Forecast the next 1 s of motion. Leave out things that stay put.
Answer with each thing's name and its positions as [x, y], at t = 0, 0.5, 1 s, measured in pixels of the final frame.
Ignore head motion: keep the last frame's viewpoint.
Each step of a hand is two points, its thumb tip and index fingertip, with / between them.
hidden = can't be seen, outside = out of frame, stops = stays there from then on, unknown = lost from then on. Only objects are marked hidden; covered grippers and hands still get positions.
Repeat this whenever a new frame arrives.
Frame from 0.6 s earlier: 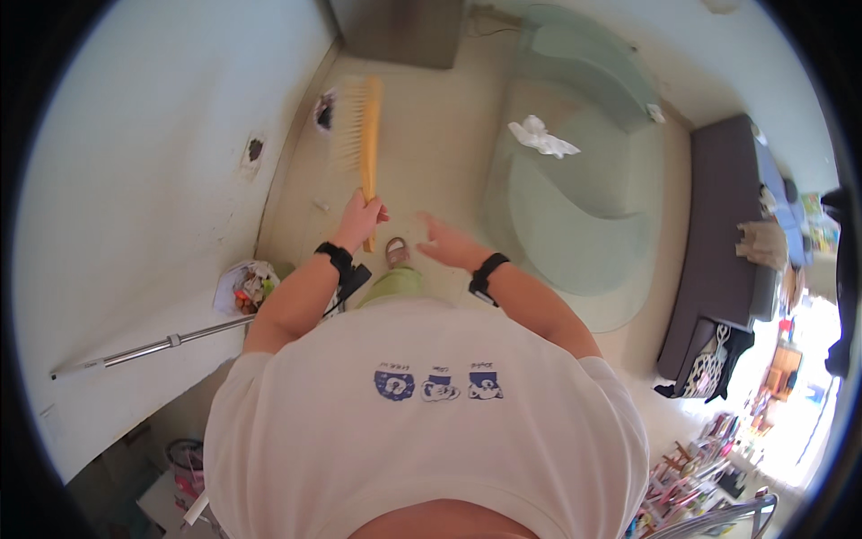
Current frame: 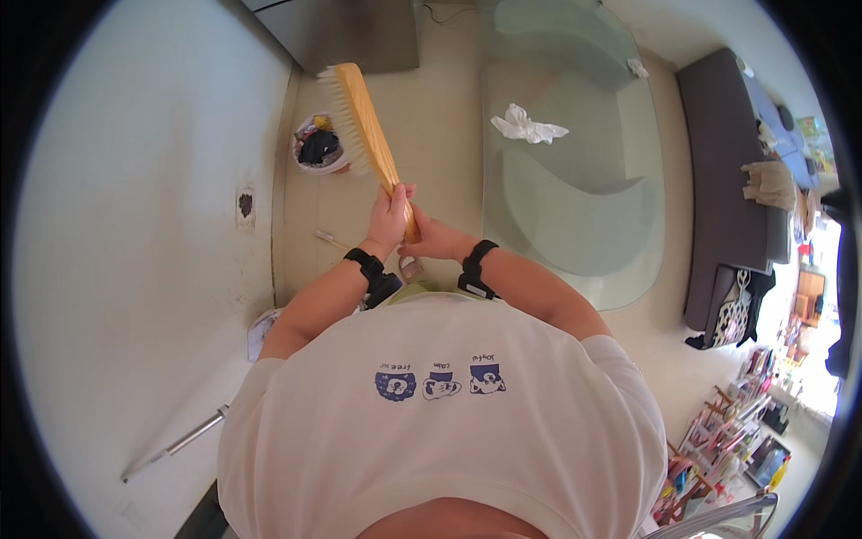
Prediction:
wooden hand brush: [374, 146] [453, 259] [519, 275]
left hand: [398, 187]/[403, 189] [399, 233]/[397, 226] [426, 242]/[430, 214]
right hand: [404, 246]/[404, 209] [474, 284]/[484, 277] [518, 318]/[528, 320]

